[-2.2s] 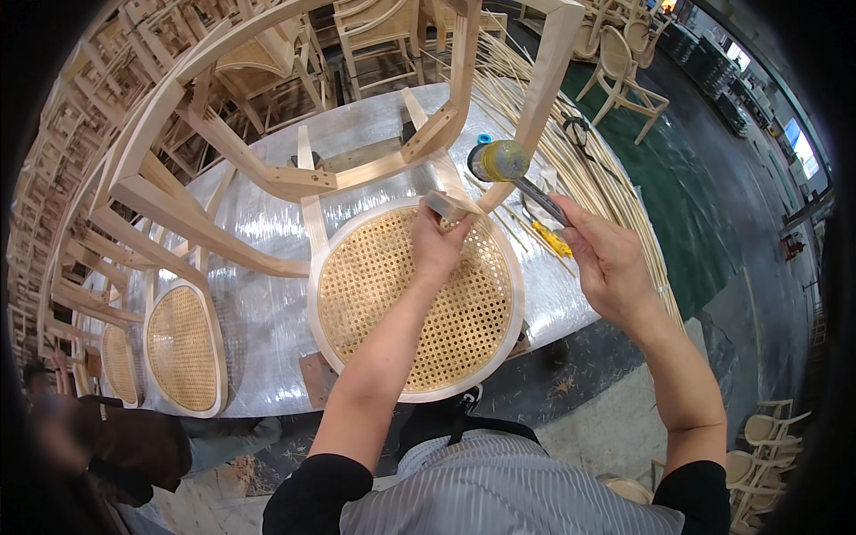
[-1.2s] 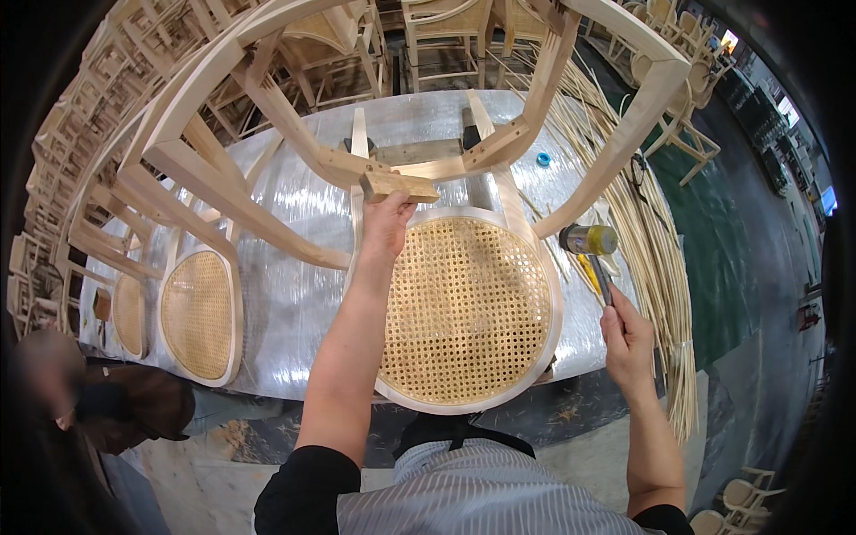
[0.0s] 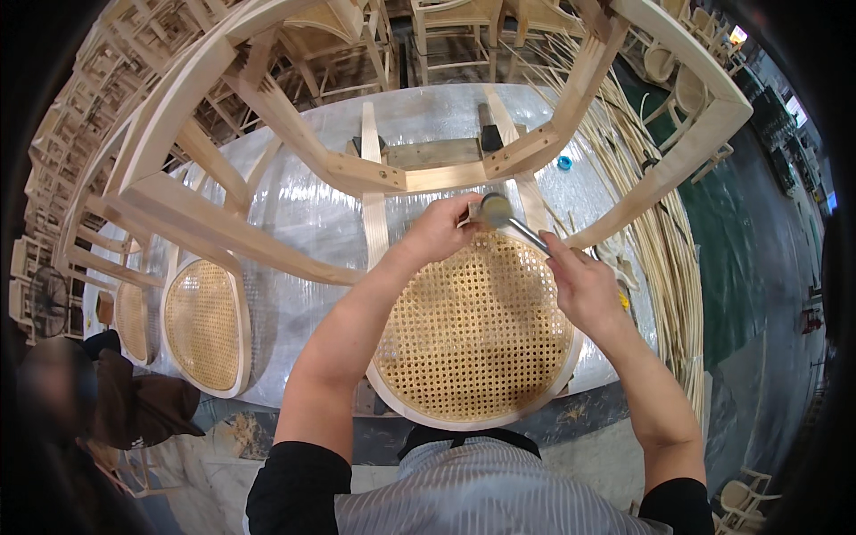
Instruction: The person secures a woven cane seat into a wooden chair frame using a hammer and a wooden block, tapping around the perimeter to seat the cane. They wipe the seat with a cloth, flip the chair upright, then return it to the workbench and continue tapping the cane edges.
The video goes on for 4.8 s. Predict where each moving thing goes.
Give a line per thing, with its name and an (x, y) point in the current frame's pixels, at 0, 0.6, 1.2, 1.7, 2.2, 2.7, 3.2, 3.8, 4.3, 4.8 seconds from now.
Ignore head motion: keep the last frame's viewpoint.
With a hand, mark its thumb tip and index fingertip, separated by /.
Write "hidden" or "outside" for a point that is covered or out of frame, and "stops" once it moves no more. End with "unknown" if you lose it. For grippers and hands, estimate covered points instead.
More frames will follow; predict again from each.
mallet with black handle: (526, 233) (577, 310) (623, 316) (613, 304) (617, 293) stops
wooden block: (475, 217) (422, 291) (496, 300) (597, 339) (594, 332) stops
white cloth: (621, 270) (621, 270) (621, 270) (621, 270) (652, 245) (578, 303) (503, 470) (424, 481) (442, 470) (451, 476)
left hand: (477, 226)/(491, 201) (429, 278)/(440, 250) (517, 292)/(508, 275) (604, 330)/(584, 303) (600, 392)/(590, 364) (516, 439)/(508, 412) (400, 531)/(391, 519) (369, 528)/(359, 516) (374, 523)/(366, 510) (379, 528)/(370, 515)
right hand: (562, 259)/(555, 225) (585, 344)/(583, 326) (620, 345)/(616, 330) (614, 315)/(605, 309) (608, 237)/(604, 226) (545, 267)/(536, 252) (540, 390)/(535, 379) (470, 415)/(466, 406) (490, 407)/(485, 401) (496, 413)/(488, 405)

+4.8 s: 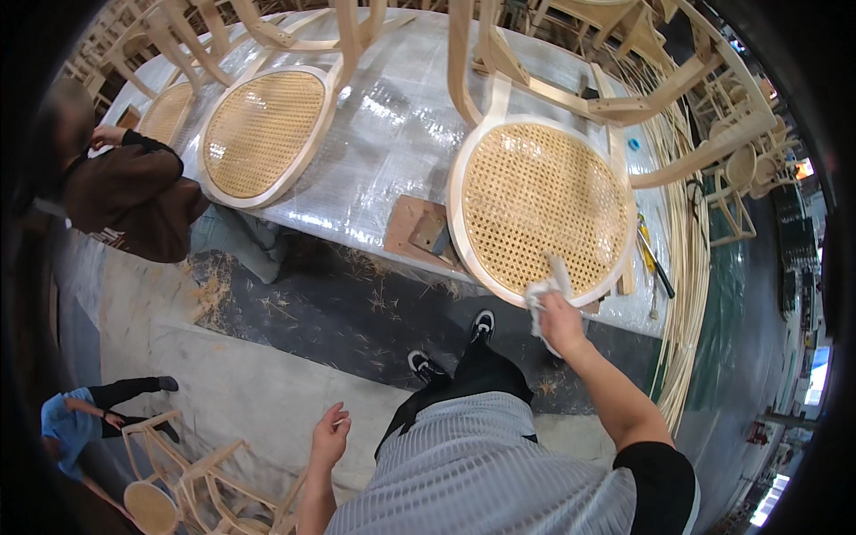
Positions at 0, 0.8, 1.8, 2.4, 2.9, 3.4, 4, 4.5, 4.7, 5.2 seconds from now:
white cloth: (546, 294) (493, 205) (594, 135) (554, 305) (412, 330) (458, 199) (593, 272) (485, 161) (504, 161) (585, 303)
left hand: (348, 418)/(342, 401) (370, 405)/(360, 386) (383, 356)/(371, 340) (367, 419)/(360, 406) (408, 324)/(402, 302) (459, 235)/(458, 218) (601, 256)/(606, 247) (489, 153)/(497, 145) (517, 139)/(520, 132) (597, 281)/(582, 288)
right hand: (533, 308)/(531, 296) (463, 205)/(466, 198) (580, 151)/(574, 141) (538, 307)/(541, 293) (427, 334)/(422, 314) (591, 335)/(589, 330) (599, 363)/(593, 364) (628, 304)/(623, 303) (629, 298)/(624, 296) (583, 323)/(611, 298)

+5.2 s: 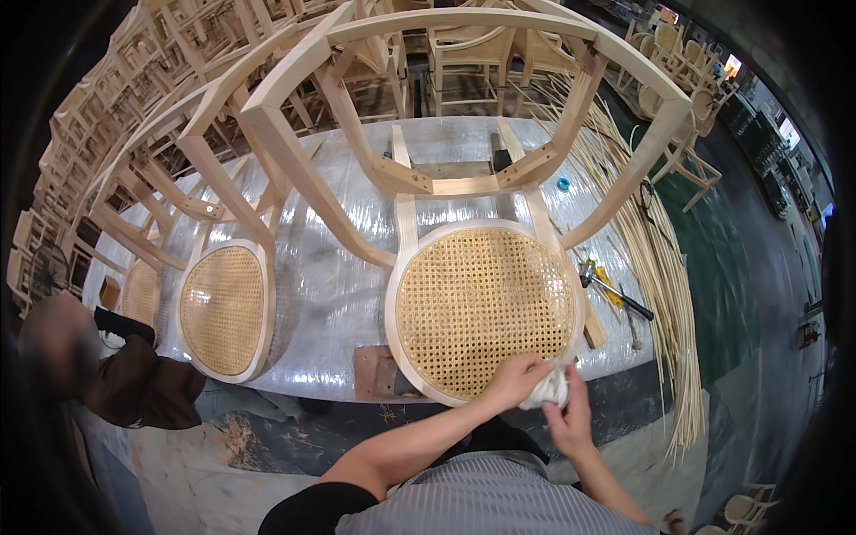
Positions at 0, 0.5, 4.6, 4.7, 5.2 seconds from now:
white cloth: (546, 385) (467, 371) stops
wooden armchair with cane back: (464, 186) (464, 186) (770, 224) (762, 218) (738, 203)
left hand: (549, 361)/(540, 370) (343, 336)/(339, 332) (776, 186)/(768, 190) (770, 180)/(762, 181) (741, 165)/(735, 163)
right hand: (549, 404)/(571, 369) (451, 388)/(449, 347) (772, 251)/(772, 250) (761, 247)/(761, 247) (729, 237)/(729, 242)

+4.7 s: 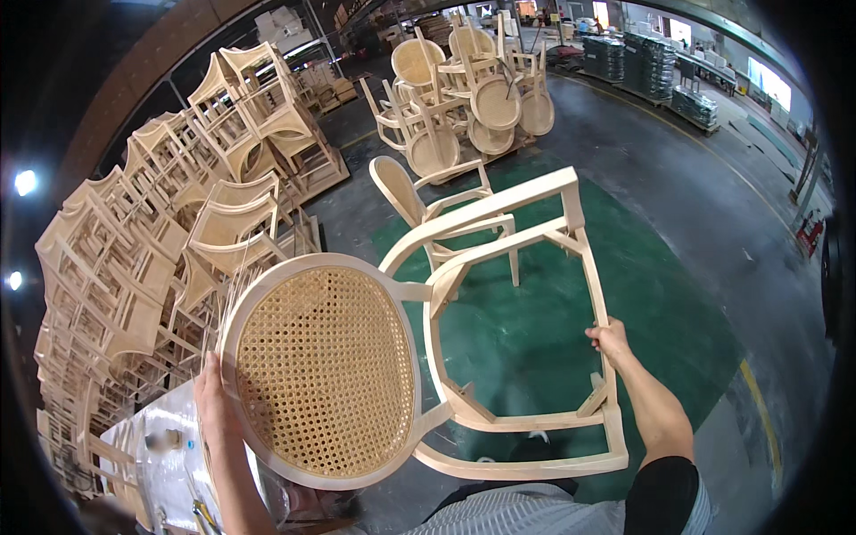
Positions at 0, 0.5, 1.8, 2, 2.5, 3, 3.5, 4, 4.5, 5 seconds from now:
wooden armchair with cane back: (432, 345) (428, 338) (450, 277) (440, 305) stops
left hand: (206, 352)/(225, 352) (296, 285)/(298, 288) (450, 363)/(432, 361) (470, 480)/(456, 481) outside outside unknown
right hand: (585, 330)/(591, 324) (538, 318)/(551, 321) (534, 258)/(536, 244) (483, 309)/(480, 303) (433, 525)/(429, 518) outside outside outside outside (137, 498)/(136, 488)

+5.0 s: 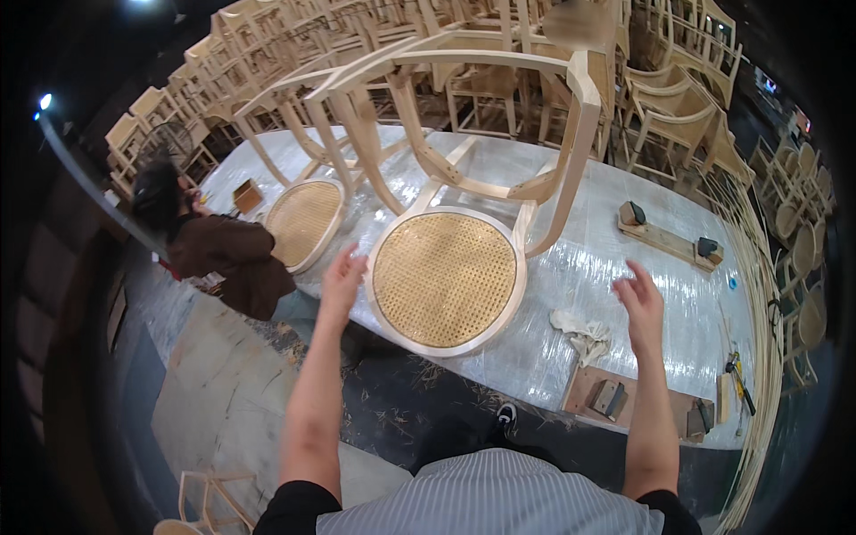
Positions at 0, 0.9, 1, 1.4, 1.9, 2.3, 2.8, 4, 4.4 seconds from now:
wooden armchair with cane back: (484, 189) (500, 176) (523, 169) (659, 192) (653, 189) (644, 188) (644, 192) (645, 205) (645, 205)
left hand: (368, 255)/(362, 242) (371, 102)/(371, 108) (376, 86)/(376, 93) (485, 59)/(481, 72) (529, 79)/(523, 87) (528, 90)/(522, 101) (517, 101)/(514, 112) (532, 95)/(498, 84) (740, 428)/(745, 411)
right hand: (623, 286)/(630, 263) (612, 156)/(614, 162) (644, 152)/(644, 161) (797, 198)/(794, 200) (782, 214)/(781, 221) (775, 209)/(776, 215) (770, 213)/(770, 219) (717, 532)/(717, 532) (718, 521)/(715, 523)

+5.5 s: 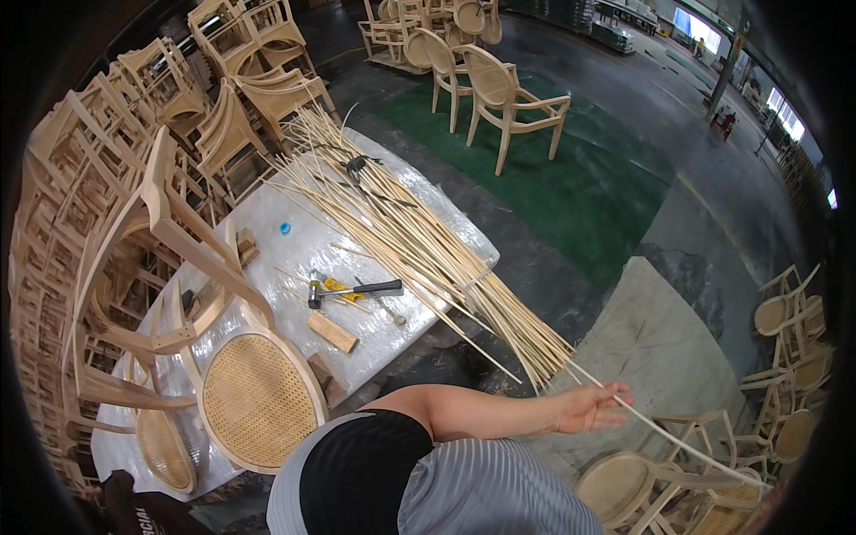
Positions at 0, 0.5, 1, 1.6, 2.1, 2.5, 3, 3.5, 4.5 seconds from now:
mallet with black handle: (352, 290) (352, 290) (352, 290) (352, 290) (352, 290) (352, 290) (352, 290) (330, 295) (343, 254)
long thin cane strip: (618, 399) (641, 382) (709, 336) (587, 292) (343, 372) (210, 485) (191, 527) (240, 470) (330, 444)
left hand: (613, 379)/(625, 386) (657, 386)/(667, 388) (581, 289)/(585, 276) (406, 332)/(414, 321) (184, 453)/(184, 439) unknown

